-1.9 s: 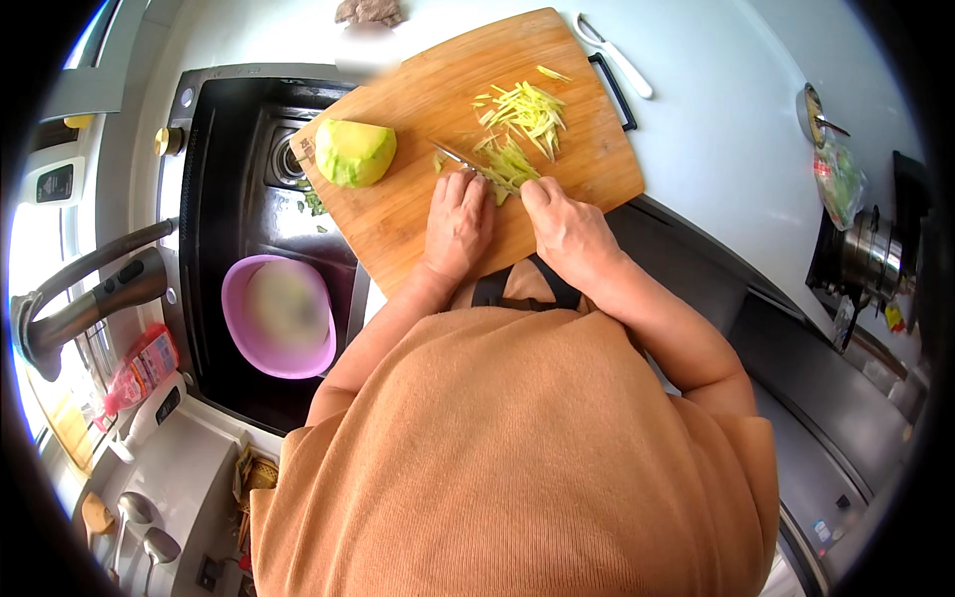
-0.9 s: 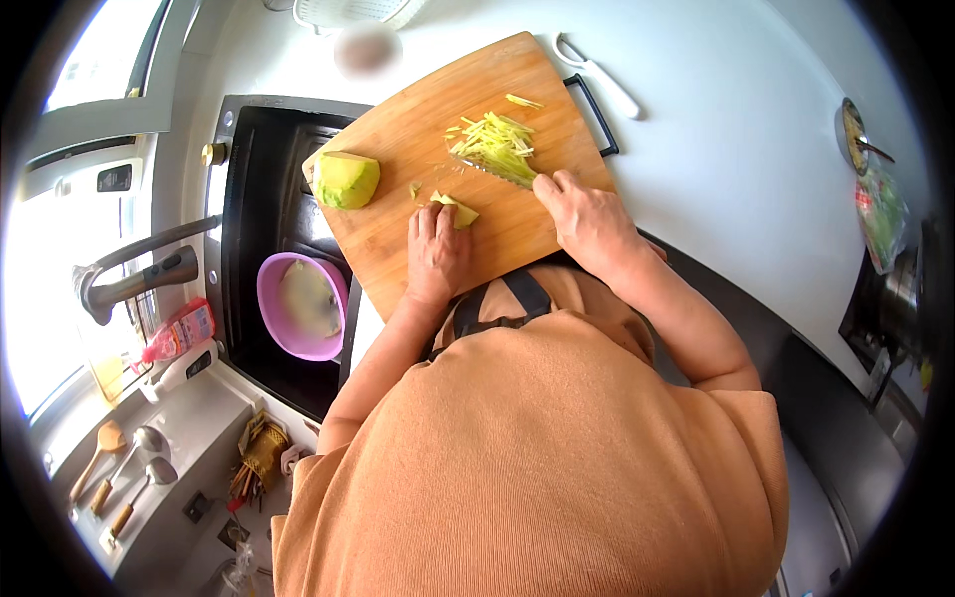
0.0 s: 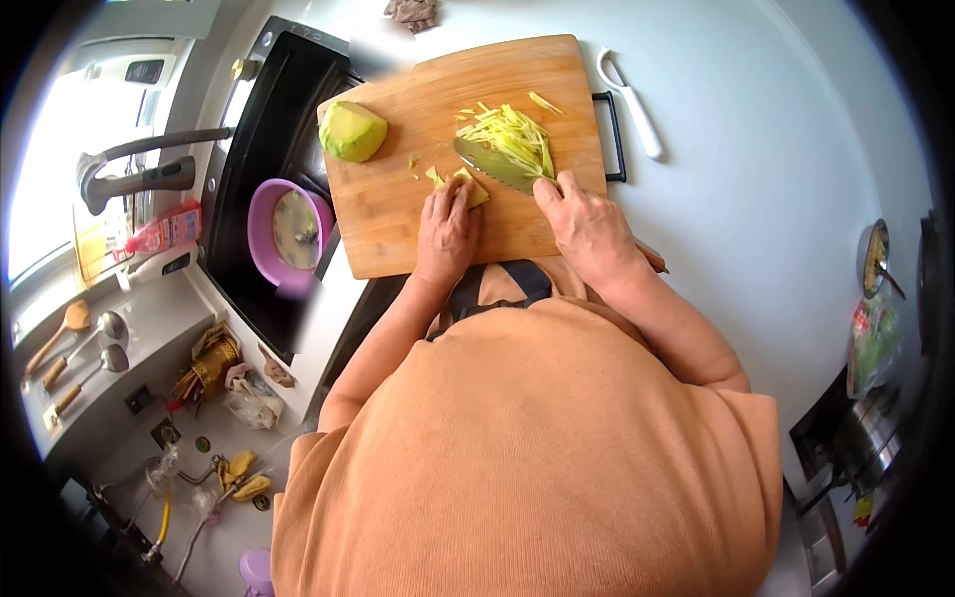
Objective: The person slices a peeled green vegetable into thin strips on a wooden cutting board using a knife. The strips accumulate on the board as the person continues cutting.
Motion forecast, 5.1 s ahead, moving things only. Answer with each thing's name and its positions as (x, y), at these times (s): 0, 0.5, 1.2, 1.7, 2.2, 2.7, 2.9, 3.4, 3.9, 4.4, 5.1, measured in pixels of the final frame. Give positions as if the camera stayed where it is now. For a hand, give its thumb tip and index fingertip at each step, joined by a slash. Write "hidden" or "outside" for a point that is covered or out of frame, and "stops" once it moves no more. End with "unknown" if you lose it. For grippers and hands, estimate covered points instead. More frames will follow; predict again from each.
steel kitchen knife: (501, 167) (503, 169) (502, 161) (502, 163) (503, 151) (499, 183) (494, 179) (488, 173) (482, 169) (484, 172) (473, 158)
stack of green vegetable slices: (467, 188) (473, 187) (471, 183) (470, 186) (481, 178) (494, 183) stops
left hand: (472, 213)/(471, 182) (477, 209)/(468, 177) (414, 179)/(414, 150) (439, 204)/(440, 186) (473, 195)/(475, 175) (482, 195)/(486, 177) stops
right hand: (561, 203)/(555, 194) (566, 199)/(558, 192) (567, 193)/(560, 191) (566, 194)/(561, 193) (564, 192)/(555, 183) (549, 223)/(538, 211) (544, 221)/(532, 208) (537, 216)/(530, 203) (531, 215)/(523, 204) (530, 209)/(523, 200) (522, 200)/(515, 190)

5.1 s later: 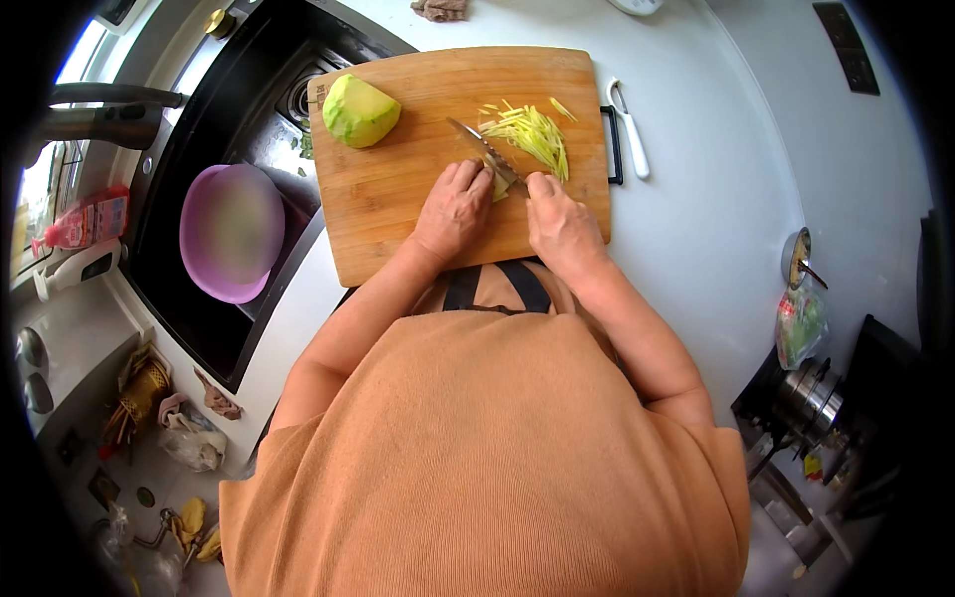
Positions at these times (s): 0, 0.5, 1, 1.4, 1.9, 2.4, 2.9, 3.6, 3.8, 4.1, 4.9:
steel kitchen knife: (494, 157) (505, 173) (492, 159) (500, 169) (487, 157) (497, 168) (483, 155) (495, 168) (479, 154) (483, 153) (494, 172)

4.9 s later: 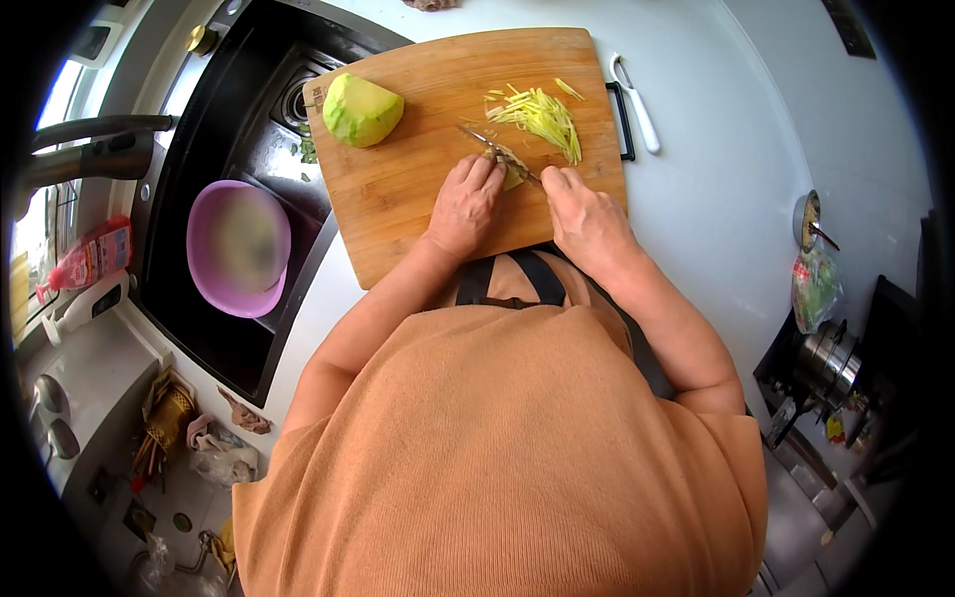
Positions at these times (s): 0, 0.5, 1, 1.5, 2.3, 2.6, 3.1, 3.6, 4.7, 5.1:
right hand: (563, 203)/(555, 187) (546, 189)/(546, 178) (561, 205)/(554, 189) (545, 201)/(541, 183) (545, 187)/(549, 178) (554, 201)/(547, 182) (542, 204)/(542, 188) (548, 196)/(549, 188) (558, 210)/(555, 195) (557, 214)/(554, 198)

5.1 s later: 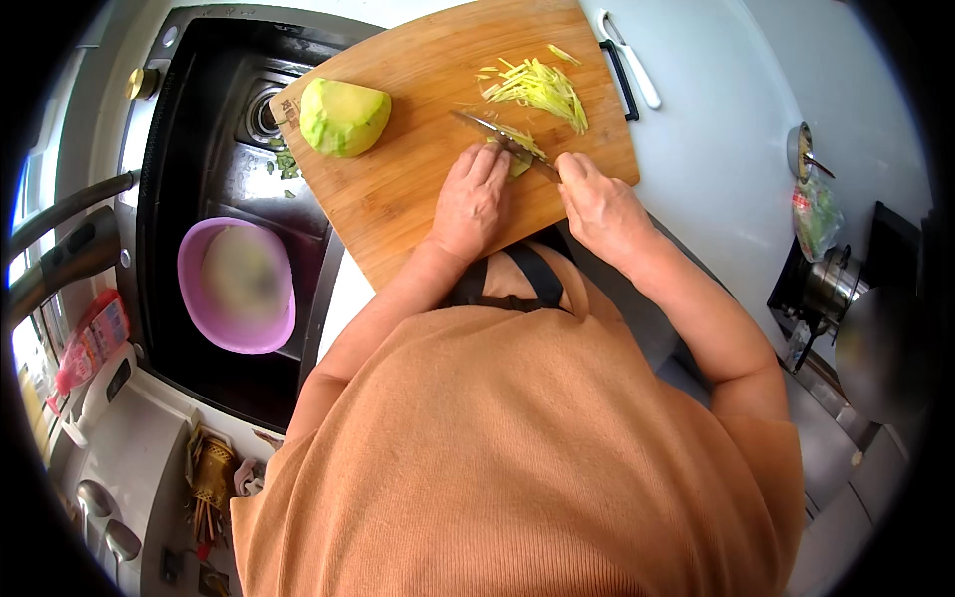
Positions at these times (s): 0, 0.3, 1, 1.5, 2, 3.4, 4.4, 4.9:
steel kitchen knife: (512, 146) (524, 135) (522, 154) (515, 146) (528, 143) (525, 137) (519, 154) (530, 137)

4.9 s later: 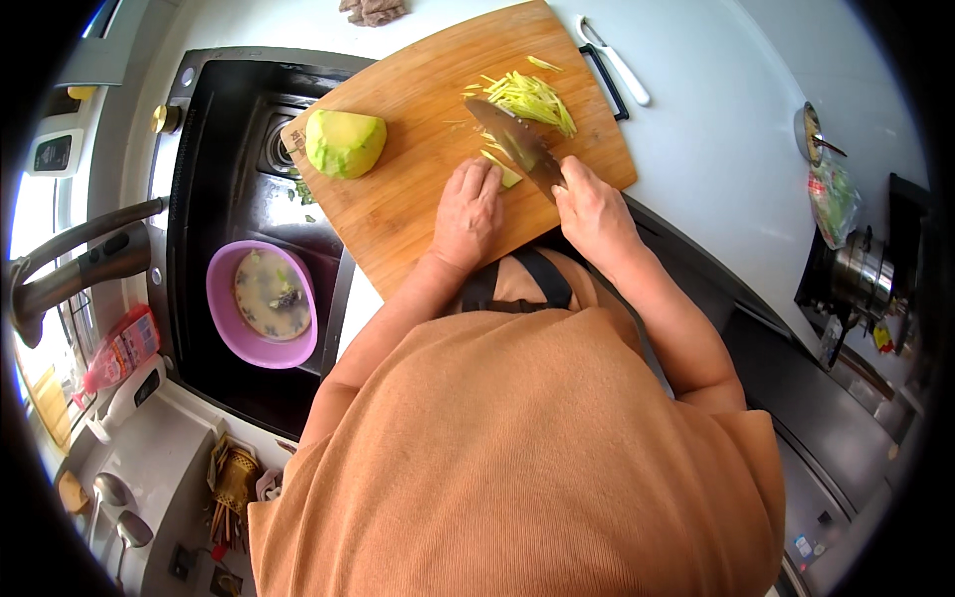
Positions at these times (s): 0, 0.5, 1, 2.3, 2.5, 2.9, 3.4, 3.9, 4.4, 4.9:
steel kitchen knife: (519, 146) (510, 165) (507, 158) (521, 157) (514, 171) (511, 167) (504, 161) (507, 166) (491, 151) (506, 169)
right hand: (561, 185)/(568, 177) (574, 212)/(569, 198) (558, 200)/(560, 187) (564, 200)/(571, 191) (569, 220)/(570, 206) (558, 216)/(558, 205) (552, 209)/(552, 196) (559, 226)/(557, 210) (541, 207)/(540, 191) (559, 225)/(556, 210)

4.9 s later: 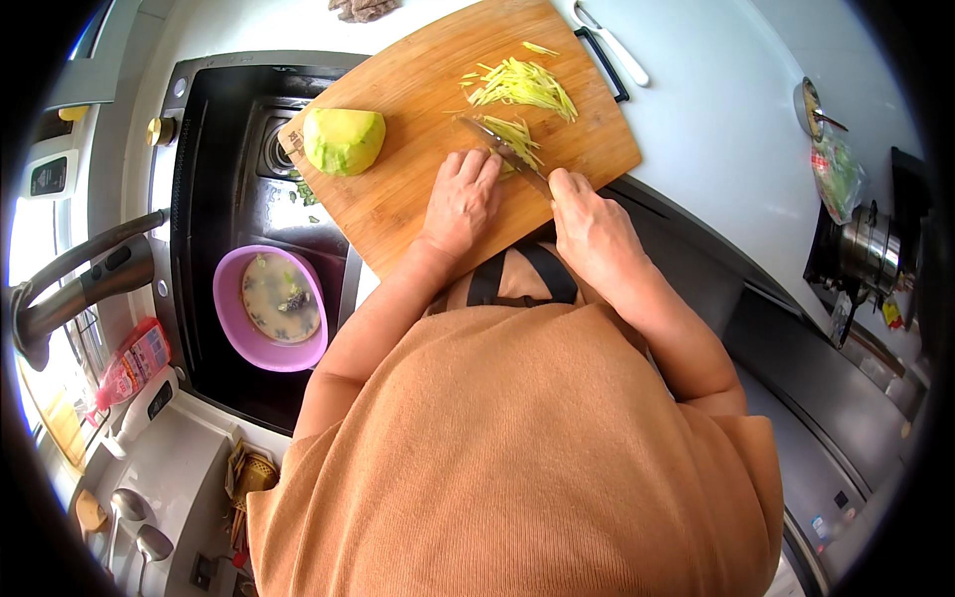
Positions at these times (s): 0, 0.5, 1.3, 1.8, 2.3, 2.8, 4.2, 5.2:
steel kitchen knife: (509, 157) (492, 141) (503, 153) (504, 140) (502, 161) (499, 155) stops
left hand: (491, 183)/(497, 161) (489, 181)/(495, 160) (488, 181)/(497, 159) (485, 180)/(490, 160) (483, 183)/(492, 167) (476, 187)/(477, 168) stops
right hand: (566, 210)/(562, 195) (537, 200)/(535, 184) (553, 207)/(551, 189) (551, 187)/(553, 178) (556, 213)/(552, 198) (552, 206)/(552, 190) (543, 198)/(543, 185) (547, 200)/(549, 191)

